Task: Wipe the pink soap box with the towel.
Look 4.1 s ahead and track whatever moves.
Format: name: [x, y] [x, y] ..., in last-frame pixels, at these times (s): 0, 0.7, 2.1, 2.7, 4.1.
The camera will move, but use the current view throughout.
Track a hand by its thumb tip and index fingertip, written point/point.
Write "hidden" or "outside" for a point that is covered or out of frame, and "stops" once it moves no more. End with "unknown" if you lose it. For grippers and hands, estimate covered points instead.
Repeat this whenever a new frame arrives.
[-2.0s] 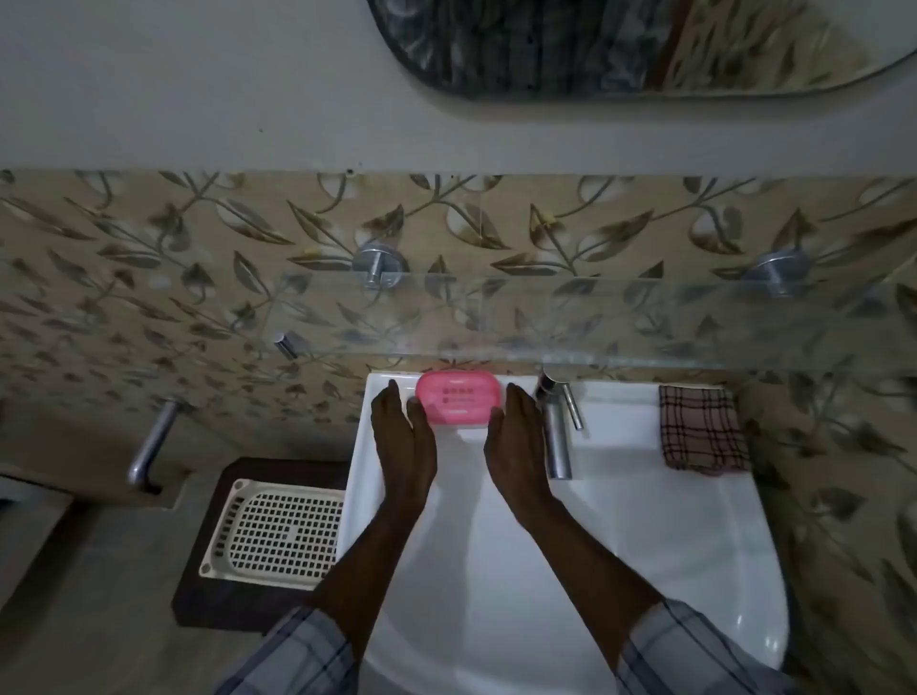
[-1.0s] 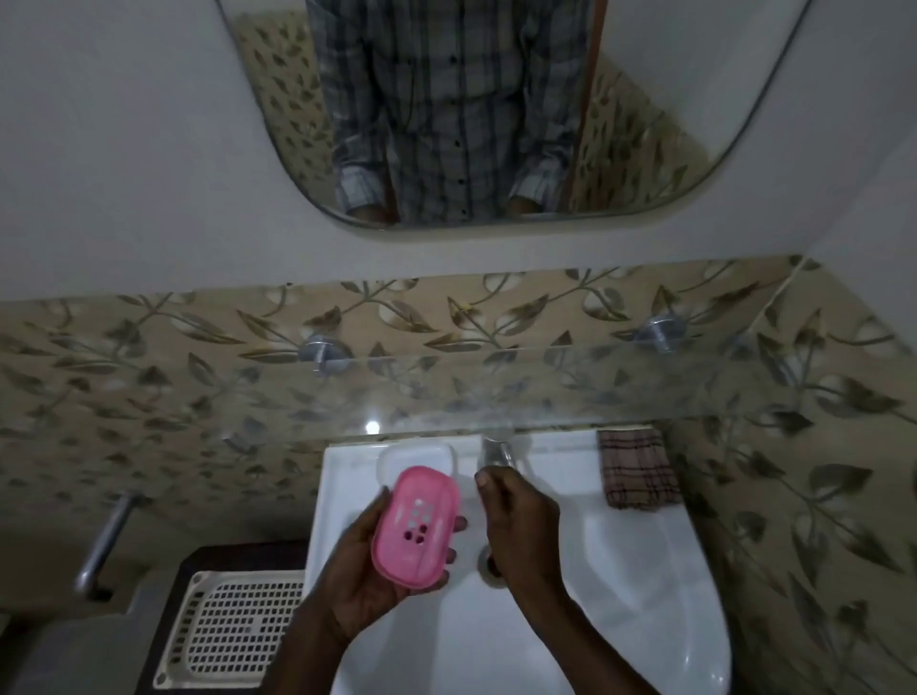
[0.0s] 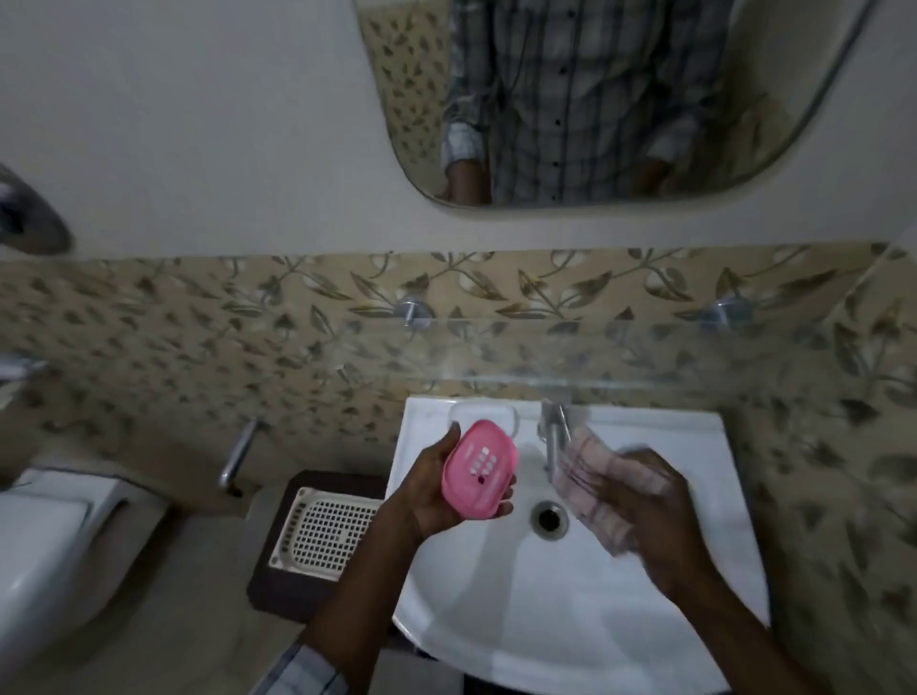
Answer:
pink soap box: [480, 470] [483, 517] [491, 470] [489, 488] [489, 525]
checkered towel: [602, 487] [491, 481] [543, 459] [503, 453] [509, 501]
left hand: [464, 425]/[512, 464] [498, 449]/[531, 474] [488, 430]/[524, 454] [493, 446]/[520, 444] [488, 464]/[525, 463]
right hand: [586, 474]/[598, 472] [508, 475]/[494, 463] [529, 480]/[514, 473] [514, 455]/[510, 426] [501, 544]/[509, 459]

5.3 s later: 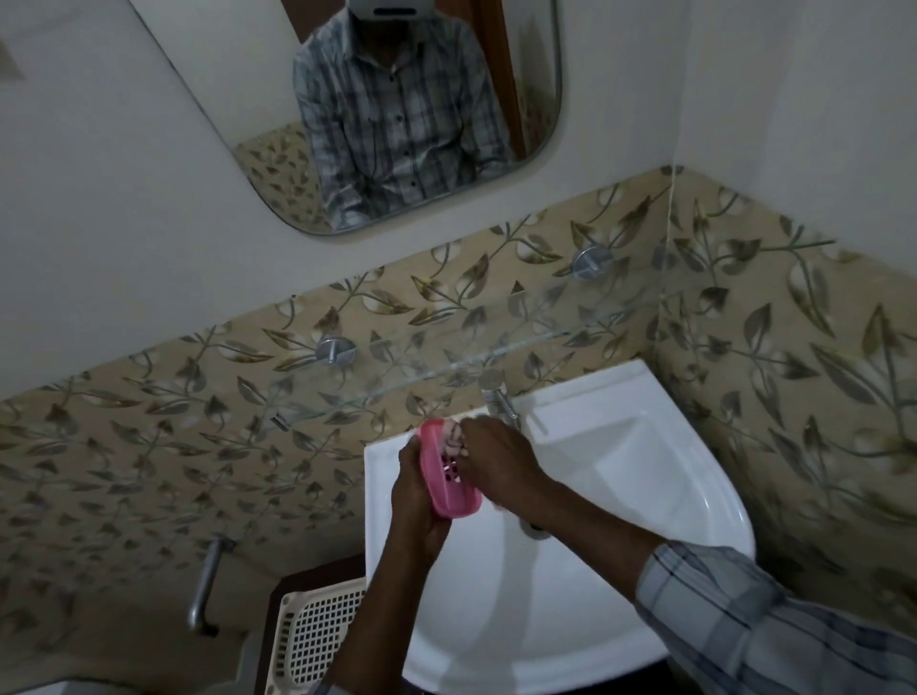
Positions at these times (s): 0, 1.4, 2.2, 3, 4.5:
pink soap box: [446, 470] [447, 468] [456, 491] [450, 476] [452, 472]
checkered towel: [456, 441] [469, 476] [463, 477] [497, 476] [501, 441]
left hand: [432, 440]/[458, 438] [441, 435]/[485, 444] [449, 440]/[492, 456] [454, 424]/[486, 449] [464, 430]/[487, 447]
right hand: [460, 443]/[458, 428] [477, 461]/[454, 466] [480, 475]/[448, 473] [503, 486]/[473, 485] [513, 450]/[483, 449]

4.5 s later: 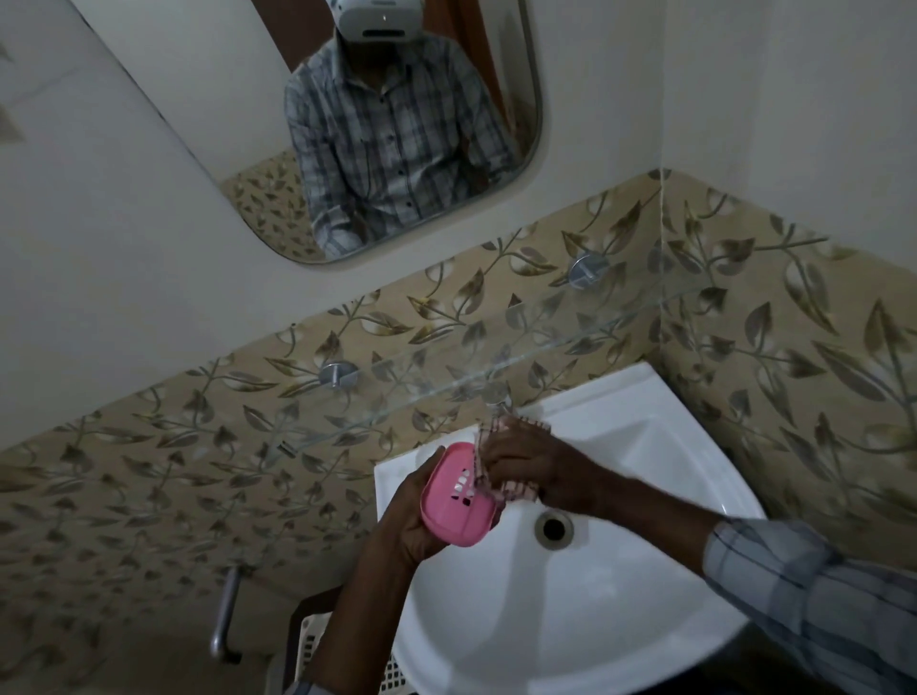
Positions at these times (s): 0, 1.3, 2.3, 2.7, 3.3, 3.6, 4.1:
pink soap box: [458, 494] [458, 499] [444, 472] [447, 474] [451, 487] [418, 498] [431, 509]
checkered towel: [507, 459] [455, 455] [481, 489] [508, 522] [477, 497] [546, 473] [470, 506]
left hand: [468, 452]/[493, 466] [437, 457]/[450, 448] [411, 450]/[441, 450] [404, 459]/[447, 450] [441, 453]/[465, 466] [407, 471]/[452, 474] [433, 474]/[475, 487]
right hand: [520, 467]/[489, 468] [453, 481]/[443, 448] [469, 491]/[462, 477] [494, 485]/[498, 483] [477, 507]/[473, 483] [530, 455]/[532, 435] [458, 519]/[450, 521]

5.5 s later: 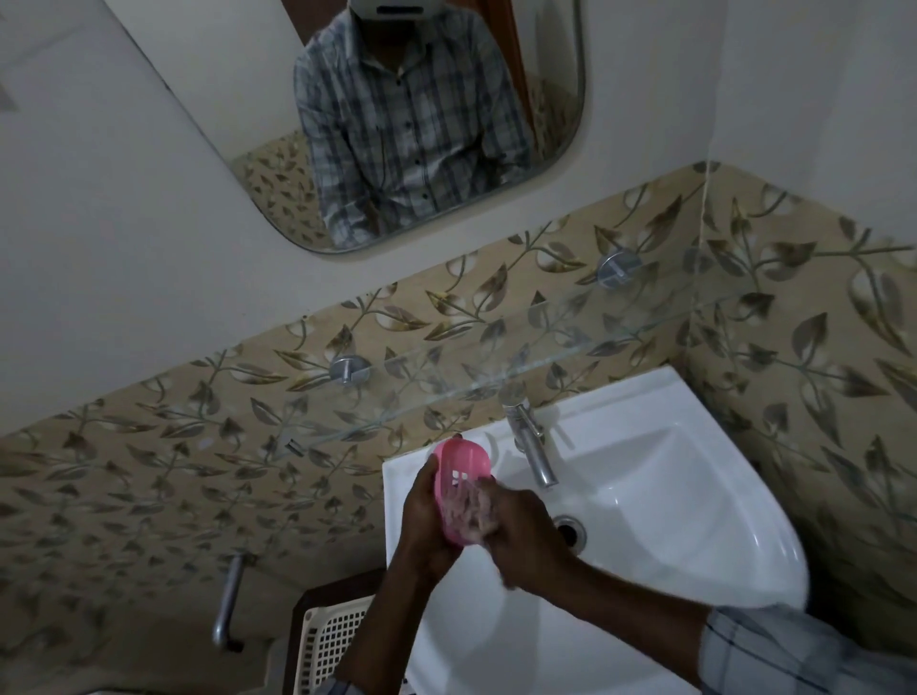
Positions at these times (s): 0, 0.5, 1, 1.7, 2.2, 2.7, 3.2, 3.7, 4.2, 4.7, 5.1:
pink soap box: [460, 481] [460, 499] [450, 494] [454, 500] [456, 499] [463, 498] [464, 493] [460, 497] [456, 465] [443, 492] [479, 516]
checkered towel: [470, 513] [490, 539] [493, 527] [515, 487] [494, 520] [462, 493] [475, 511] [476, 508] [472, 490] [493, 478] [519, 479]
left hand: [447, 460]/[483, 466] [442, 465]/[476, 475] [418, 484]/[469, 471] [431, 465]/[491, 465] [441, 473]/[489, 468] [450, 478]/[472, 483] [449, 476]/[483, 478] [446, 479]/[473, 484] [427, 451]/[480, 456] [430, 455]/[478, 463] [484, 500]/[501, 489]
right hand: [488, 522]/[466, 509] [509, 532]/[477, 523] [498, 545]/[484, 497] [509, 505]/[484, 491] [495, 523]/[467, 508] [463, 492]/[457, 500] [479, 512]/[467, 505] [485, 517]/[472, 512] [461, 522]/[467, 486] [498, 471]/[482, 455] [518, 439]/[507, 447]

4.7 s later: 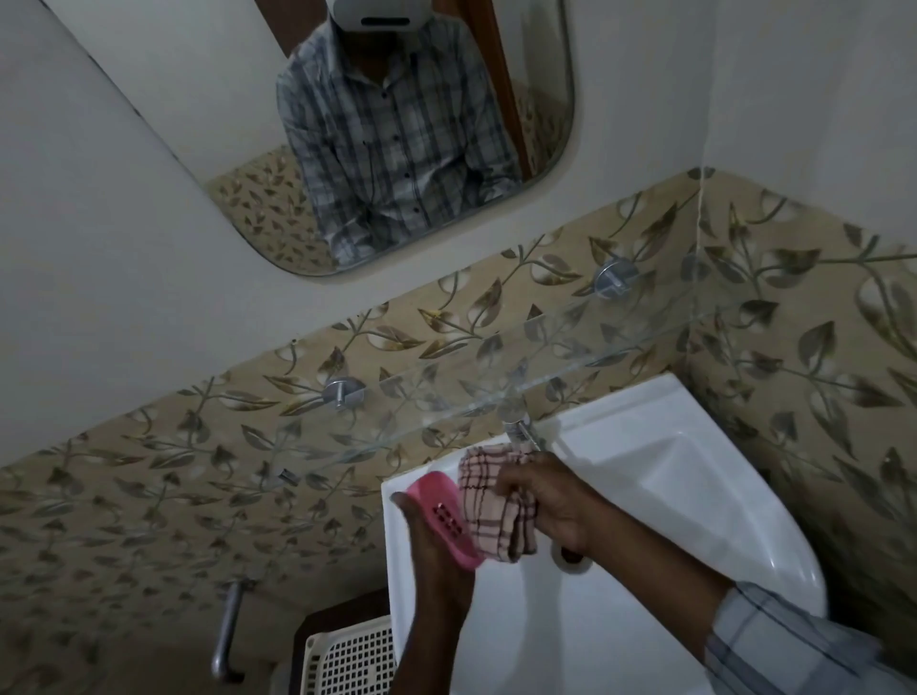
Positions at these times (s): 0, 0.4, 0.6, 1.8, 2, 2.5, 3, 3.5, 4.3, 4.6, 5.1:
pink soap box: [444, 519] [483, 545] [472, 546] [466, 567] [466, 559] [484, 570] [477, 565] [485, 574] [470, 514] [480, 548] [482, 518]
checkered towel: [496, 502] [523, 502] [504, 498] [502, 588] [480, 572] [502, 517] [523, 541] [521, 539] [508, 552] [498, 509] [538, 523]
left hand: [429, 482]/[479, 484] [487, 529]/[504, 513] [478, 536]/[497, 512] [466, 510]/[525, 536] [468, 508]/[520, 525] [466, 506]/[523, 542] [481, 501]/[535, 532] [482, 509]/[529, 535] [432, 468]/[492, 488] [472, 467]/[523, 493] [472, 471]/[501, 487]
right hand: [501, 494]/[483, 478] [519, 460]/[508, 469] [505, 484]/[478, 475] [501, 576]/[482, 571] [489, 560]/[478, 554] [532, 502]/[515, 477] [520, 564]/[492, 550] [525, 558]/[512, 551] [516, 530]/[493, 522] [503, 515]/[480, 508] [525, 470]/[517, 463]

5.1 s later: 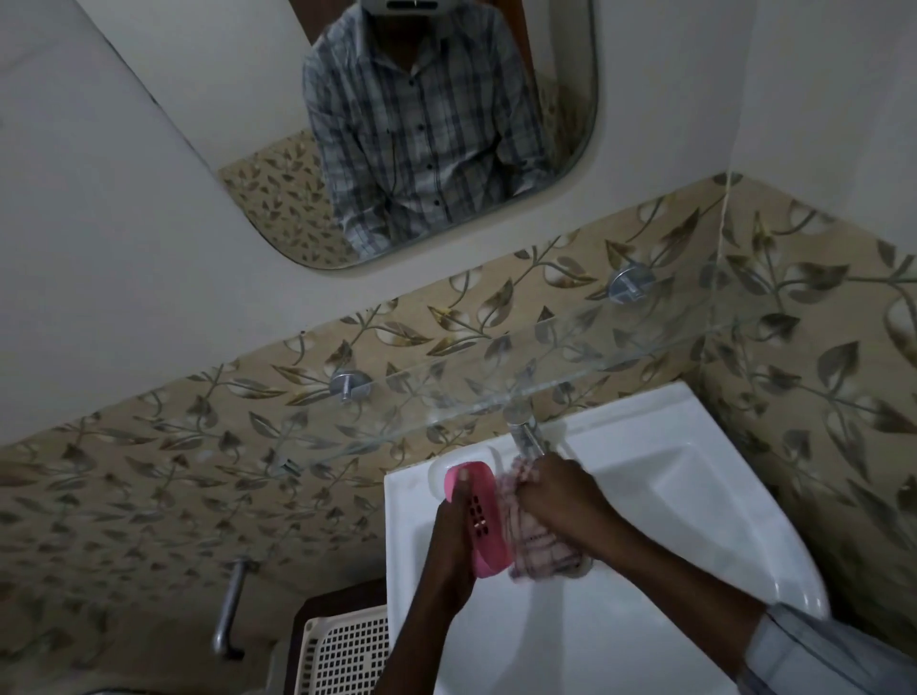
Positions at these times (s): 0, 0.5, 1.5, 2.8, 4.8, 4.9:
pink soap box: [481, 519] [497, 579] [477, 523] [494, 558] hidden [472, 538]
checkered towel: [537, 527] [467, 518] [490, 494] [465, 497] hidden [501, 559]
left hand: [473, 472]/[502, 489] [487, 528]/[493, 512] [484, 525]/[495, 533] [484, 505]/[495, 511] unknown
right hand: [527, 474]/[520, 466] [483, 524]/[454, 490] [490, 499]/[474, 476] [473, 495]/[464, 458] unknown

